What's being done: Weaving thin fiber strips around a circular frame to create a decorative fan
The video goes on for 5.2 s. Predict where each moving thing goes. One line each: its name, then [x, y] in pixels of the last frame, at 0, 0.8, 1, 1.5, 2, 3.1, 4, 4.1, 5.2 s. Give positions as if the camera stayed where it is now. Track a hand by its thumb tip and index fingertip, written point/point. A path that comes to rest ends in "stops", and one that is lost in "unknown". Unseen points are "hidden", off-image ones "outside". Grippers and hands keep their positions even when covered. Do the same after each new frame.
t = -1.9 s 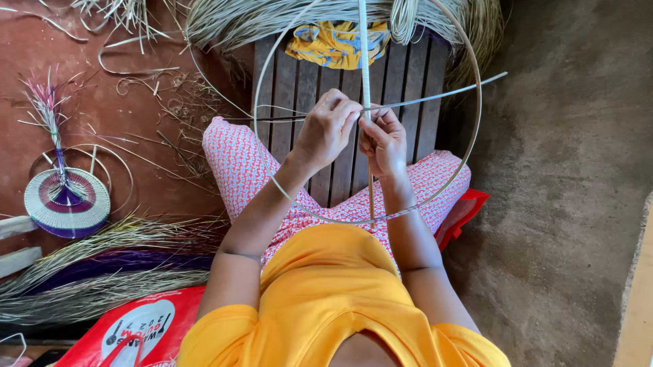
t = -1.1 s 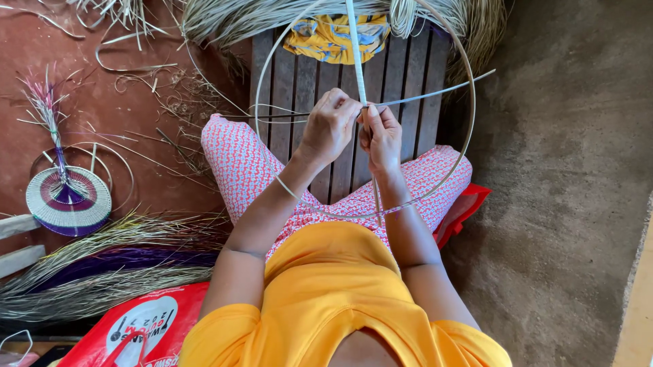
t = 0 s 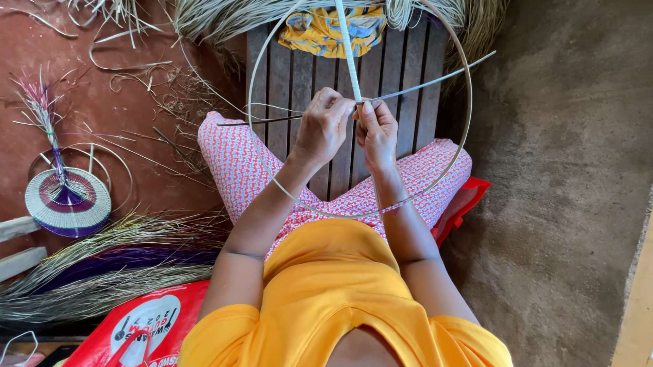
bamboo hoop fan frame with crossed sticks: [358, 100] [359, 100] [357, 101] [359, 100] [362, 98] [363, 120] [359, 140] [359, 141] [360, 103]
thin pale fiber strip: [286, 109] [285, 109] [284, 109] [285, 110] [271, 108] [372, 125] [356, 113] [353, 109] [278, 95]
left hand: [347, 107]/[351, 108] [350, 106]/[354, 108] [349, 106]/[353, 109] [350, 106]/[353, 109] [339, 85]/[339, 81] [366, 90]/[362, 95] [364, 108]/[360, 111] [348, 97]/[345, 102] [351, 102]/[345, 114]
right hand: [368, 107]/[360, 105] [365, 104]/[358, 111] [365, 105]/[358, 110] [365, 104]/[359, 114] [368, 101]/[365, 112] [354, 125]/[358, 122] [357, 140]/[369, 135] [358, 143]/[368, 136] [359, 114]/[365, 103]

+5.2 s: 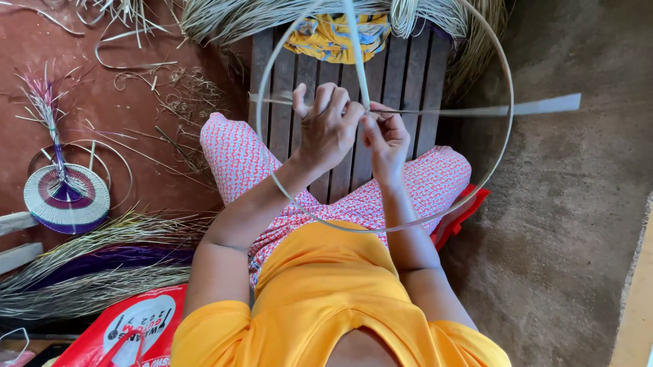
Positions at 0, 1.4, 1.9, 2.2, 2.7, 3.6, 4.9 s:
bamboo hoop fan frame with crossed sticks: [366, 106] [393, 81] [378, 88] [378, 89] [379, 88] [365, 115] [378, 94]
thin pale fiber strip: [286, 96] [305, 123] [305, 117] [306, 119] [306, 120] [345, 136] [351, 113]
left hand: [357, 105]/[351, 116] [364, 84]/[367, 83] [363, 88]/[365, 88] [362, 90]/[365, 87] [366, 90]/[369, 87] [357, 117]/[353, 124] [341, 102]/[350, 89]
right hand: [365, 117]/[370, 106] [391, 93]/[390, 86] [377, 102]/[376, 100] [376, 101]/[376, 94] [378, 102]/[377, 97] [367, 127]/[369, 119] [376, 112]/[375, 102]

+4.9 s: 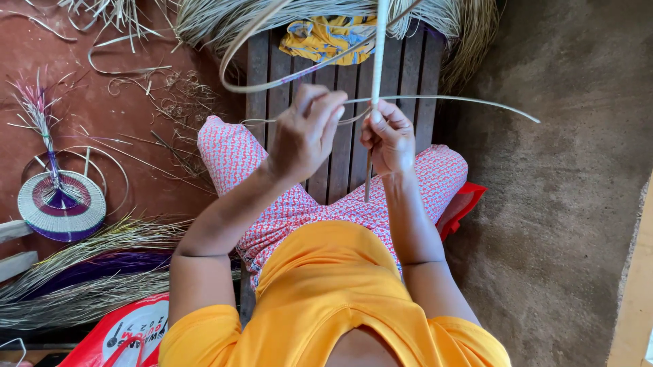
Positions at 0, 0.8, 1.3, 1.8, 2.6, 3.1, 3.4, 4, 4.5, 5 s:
bamboo hoop fan frame with crossed sticks: [374, 99] [372, 99] [368, 97] [365, 101] [366, 103] [358, 101] [354, 99] [346, 94] [346, 86] [350, 84]
thin pale fiber strip: [349, 119] [349, 111] [287, 117] [290, 121] [310, 100] [315, 79] [303, 85] [284, 95] [274, 121] [281, 110]
left hand: [339, 109]/[347, 96] [339, 116]/[344, 103] [355, 110]/[357, 106] [356, 111]/[361, 108] [356, 113]/[359, 104] [357, 108]/[358, 101] [350, 102]/[353, 99] [344, 97]/[342, 94] [336, 93]/[335, 91] [350, 97]/[348, 94]
right hand: [373, 116]/[372, 107] [372, 112]/[373, 104] [369, 110]/[371, 103] [366, 112]/[366, 105] [364, 113]/[369, 105] [349, 115]/[360, 98] [347, 114]/[357, 103] [347, 113]/[349, 100] [352, 104]/[340, 109] [346, 110]/[349, 107]

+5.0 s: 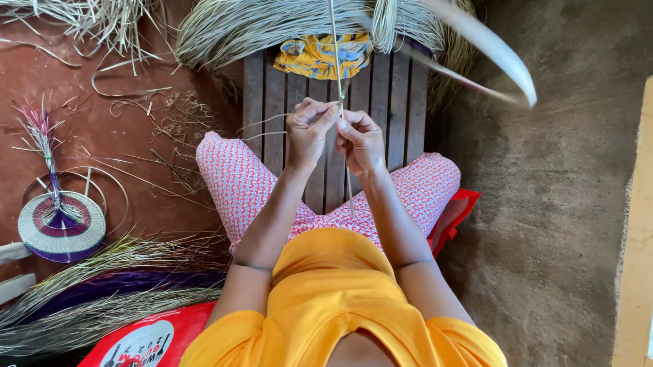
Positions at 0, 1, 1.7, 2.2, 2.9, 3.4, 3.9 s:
bamboo hoop fan frame with crossed sticks: [341, 97] [329, 92] [335, 94] [331, 94] [321, 86] [331, 81] [329, 88]
thin pale fiber strip: [276, 122] [271, 133] [268, 117] [267, 118] [266, 121] [268, 130] [259, 118]
left hand: [341, 108]/[339, 105] [326, 101]/[326, 101] [332, 105]/[329, 104] [329, 105]/[328, 105] [320, 100]/[320, 100] [322, 103]/[321, 103] [325, 104]/[324, 110]
right hand: [338, 122]/[340, 119] [339, 116]/[331, 124] [333, 119]/[339, 108] [329, 119]/[336, 102] [333, 118]/[322, 120] [333, 116]/[332, 117] [326, 121]/[337, 105]

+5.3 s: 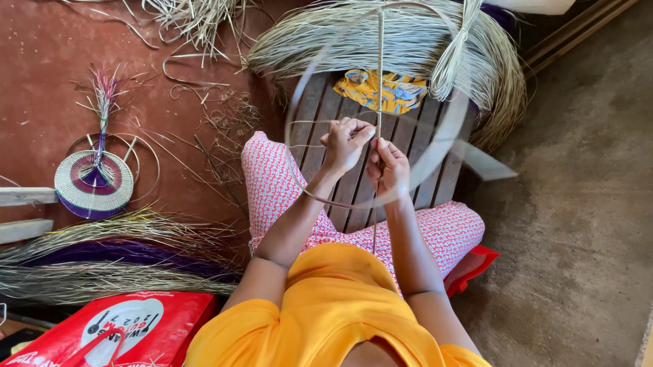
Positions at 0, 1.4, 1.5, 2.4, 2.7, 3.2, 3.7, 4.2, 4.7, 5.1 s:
bamboo hoop fan frame with crossed sticks: [379, 112] [482, 110] [475, 105] [410, 117] [408, 116] [408, 120] [406, 108] stops
thin pale fiber strip: [311, 123] [311, 127] [305, 126] [340, 120] [334, 162] [337, 150] [330, 148] [333, 135] stops
left hand: [373, 128]/[370, 130] [252, 131]/[251, 135] [251, 129]/[238, 110] [404, 135]/[403, 135] [406, 133]/[405, 135] [408, 137]/[406, 138] [395, 128]/[391, 132] [401, 131]/[398, 138] [393, 131]/[390, 133] [399, 135]/[394, 139]
right hand: [382, 139]/[373, 145] [471, 132]/[476, 122] [462, 133]/[466, 122] [407, 149]/[412, 136] [402, 146]/[411, 136] [399, 148]/[409, 137] [400, 147]/[393, 146] stops

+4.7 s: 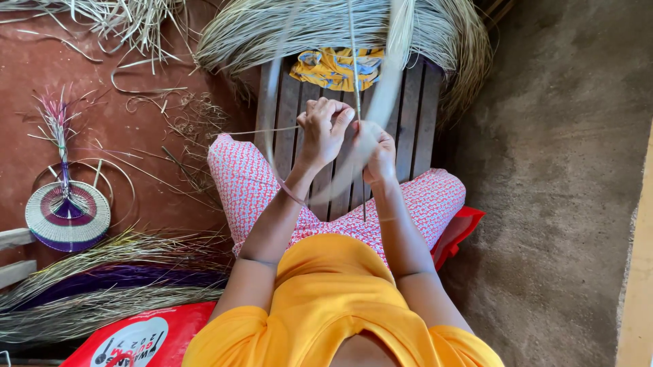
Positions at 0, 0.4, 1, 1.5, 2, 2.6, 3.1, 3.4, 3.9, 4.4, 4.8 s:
bamboo hoop fan frame with crossed sticks: [357, 87] [361, 84] [363, 77] [361, 79] [363, 71] [354, 76] [364, 73] [358, 68] [369, 70] [363, 69] [368, 67]
thin pale fiber strip: [285, 128] [285, 126] [287, 129] [285, 124] [282, 124] [285, 123] [288, 127] [291, 127] [287, 115] stops

